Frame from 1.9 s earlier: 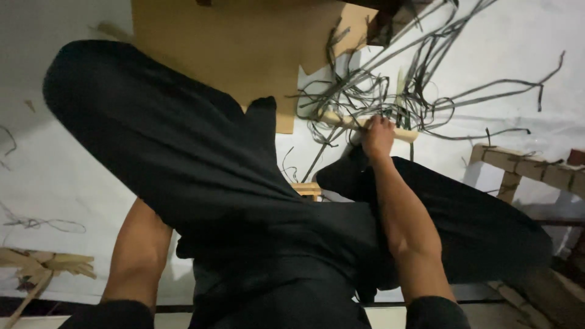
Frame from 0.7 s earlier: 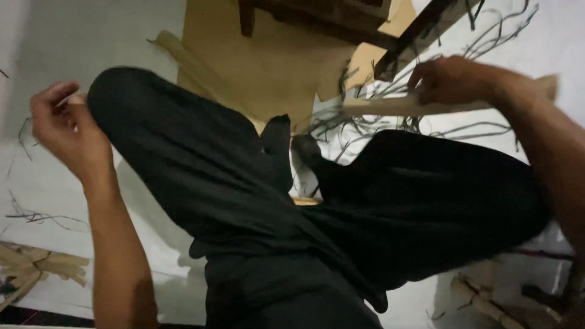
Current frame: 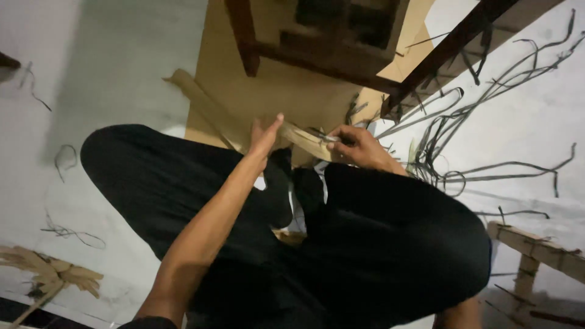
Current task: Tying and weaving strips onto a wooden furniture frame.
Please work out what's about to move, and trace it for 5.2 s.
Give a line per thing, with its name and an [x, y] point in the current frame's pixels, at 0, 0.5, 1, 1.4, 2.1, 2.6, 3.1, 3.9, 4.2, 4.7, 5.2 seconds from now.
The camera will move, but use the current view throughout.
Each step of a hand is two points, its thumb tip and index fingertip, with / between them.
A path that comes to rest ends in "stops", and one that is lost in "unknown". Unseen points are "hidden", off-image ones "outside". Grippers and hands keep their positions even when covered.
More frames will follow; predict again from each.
folded cardboard strip: [311, 143] [291, 115] [310, 92] [303, 83] [320, 59] stops
short dark tying strip: hidden hidden hidden hidden hidden hidden hidden hidden hidden [365, 154] [409, 140]
left hand: [281, 115]/[267, 117] [271, 98]/[272, 97] [298, 95]/[297, 86] [282, 63]/[278, 60] [257, 52]/[254, 51] [269, 53]/[268, 53] [298, 67]/[299, 52] [300, 74]/[305, 55] [282, 119]/[286, 104] [289, 141]/[291, 132] [361, 131]/[369, 114]
right hand: [332, 145]/[329, 139] [322, 153]/[331, 128] [332, 140]/[340, 129] [319, 122]/[322, 119] [387, 79]/[391, 73] [370, 91]/[379, 78] [374, 91]/[375, 79] [358, 118]/[363, 110] [387, 170]/[390, 167] [367, 152]/[370, 159] [420, 133]/[420, 138]

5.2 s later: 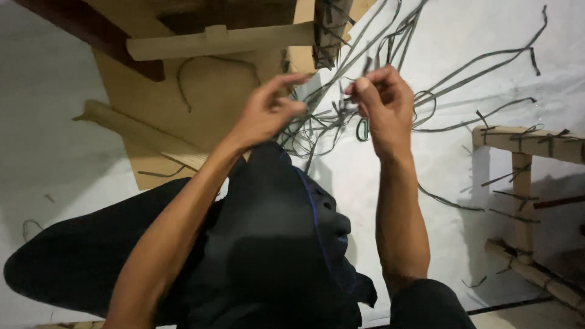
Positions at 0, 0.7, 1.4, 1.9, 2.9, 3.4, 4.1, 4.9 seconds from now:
short dark tying strip: [352, 93] [290, 110] [284, 85] [289, 68] [253, 60] [256, 54] [253, 45] [248, 24]
left hand: [298, 104]/[299, 79] [270, 79]/[272, 68] [263, 64]/[267, 60] [268, 47]/[272, 24] [247, 34]/[239, 27] [249, 11]/[240, 15] [245, 22]/[240, 17] [241, 20]/[237, 16]
right hand: [360, 80]/[363, 84] [316, 95]/[310, 105] [285, 94]/[284, 99] [297, 85]/[295, 92] [255, 39]/[250, 45] [255, 38]/[249, 38] [259, 53]/[250, 61] outside/[247, 3]

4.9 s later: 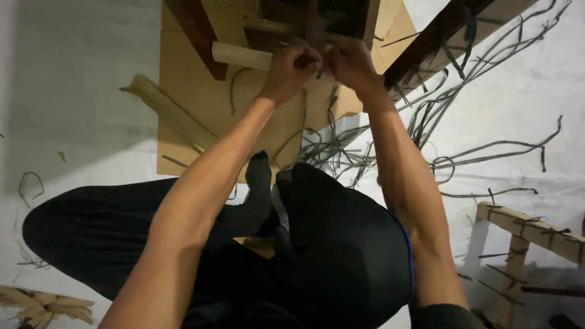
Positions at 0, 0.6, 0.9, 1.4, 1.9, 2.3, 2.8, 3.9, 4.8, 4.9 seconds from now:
short dark tying strip: [321, 69] [320, 66] [311, 80] [310, 80] [312, 79] [306, 75] [303, 75] [310, 73] [306, 80] [306, 79]
left hand: [318, 65]/[316, 61] [311, 77]/[315, 61] [306, 73]/[309, 59] [311, 64]/[307, 61] [310, 63]/[308, 61] [299, 83]/[298, 83] [295, 89]/[293, 90] [299, 98]/[300, 94] [294, 105]/[292, 105] [293, 111]/[289, 110]
right hand: [328, 50]/[325, 53] [328, 42]/[328, 53] [348, 46]/[347, 42] [310, 88]/[313, 69] [307, 95]/[304, 92] [301, 101]/[300, 102] [311, 95]/[311, 86] [312, 38]/[312, 35] [308, 48]/[312, 48] [310, 50]/[313, 46]

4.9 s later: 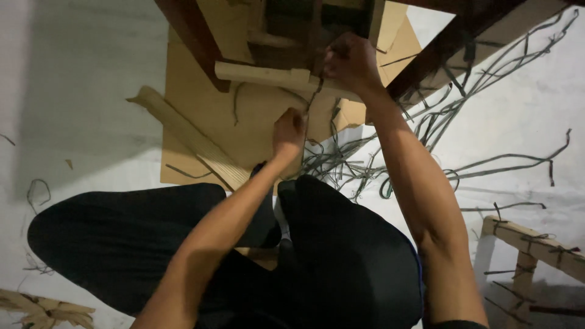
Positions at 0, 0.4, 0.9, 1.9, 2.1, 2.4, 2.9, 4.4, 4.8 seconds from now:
short dark tying strip: [320, 85] [329, 73] [328, 70] [325, 68] [325, 64] [323, 70] stops
left hand: [304, 116]/[300, 114] [324, 84]/[321, 66] [326, 68]/[315, 69] [326, 57]/[319, 50] [319, 71]/[328, 42] [321, 74]/[325, 38] [319, 77]/[320, 59] [323, 73]/[317, 70] [319, 74]/[315, 66]
right hand: [327, 57]/[330, 53] [336, 54]/[334, 49] [335, 68]/[334, 55] [324, 73]/[321, 63] [327, 66]/[322, 58] [327, 66]/[324, 63] [329, 65]/[327, 65] [326, 66]/[329, 69] [328, 74]/[332, 67]

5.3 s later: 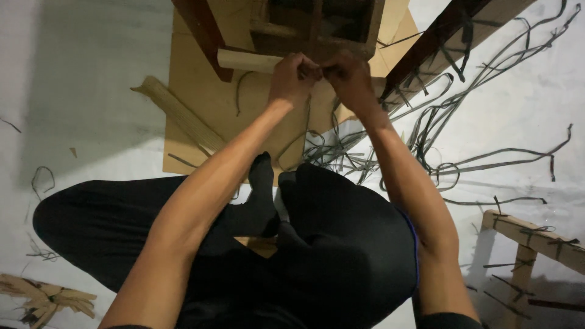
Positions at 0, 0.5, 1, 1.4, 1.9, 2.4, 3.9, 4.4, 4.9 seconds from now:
left hand: [318, 73]/[312, 68] [318, 77]/[315, 66] [315, 67]/[313, 67] [304, 75]/[308, 64] [319, 78]/[316, 71] [320, 73]/[317, 69] [306, 91]/[302, 85] [323, 68]/[318, 68] [321, 67]/[315, 67]
right hand: [329, 70]/[327, 64] [325, 68]/[325, 65] [324, 66]/[326, 65] [325, 66]/[333, 68] [327, 74]/[330, 70] [330, 71]/[329, 67] [323, 51]/[328, 50] [321, 48]/[325, 50] [325, 71]/[323, 62]

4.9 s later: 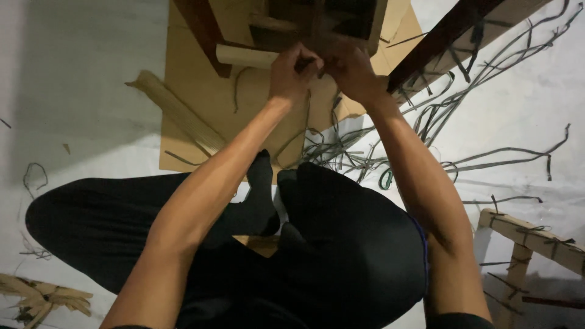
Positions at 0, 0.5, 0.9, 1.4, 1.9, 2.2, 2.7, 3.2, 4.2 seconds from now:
left hand: [320, 60]/[313, 59] [322, 62]/[317, 61] [324, 64]/[315, 50] [317, 80]/[319, 69] [317, 70]/[308, 66] [317, 67]/[310, 64] [315, 54]/[314, 73] [304, 72]/[308, 73] [321, 85]/[316, 79]
right hand: [323, 64]/[321, 54] [324, 63]/[319, 55] [325, 63]/[322, 55] [326, 64]/[326, 66] [318, 69]/[324, 64] [320, 66]/[323, 58] [324, 63]/[323, 62] [327, 55]/[326, 52] [327, 82]/[327, 71]

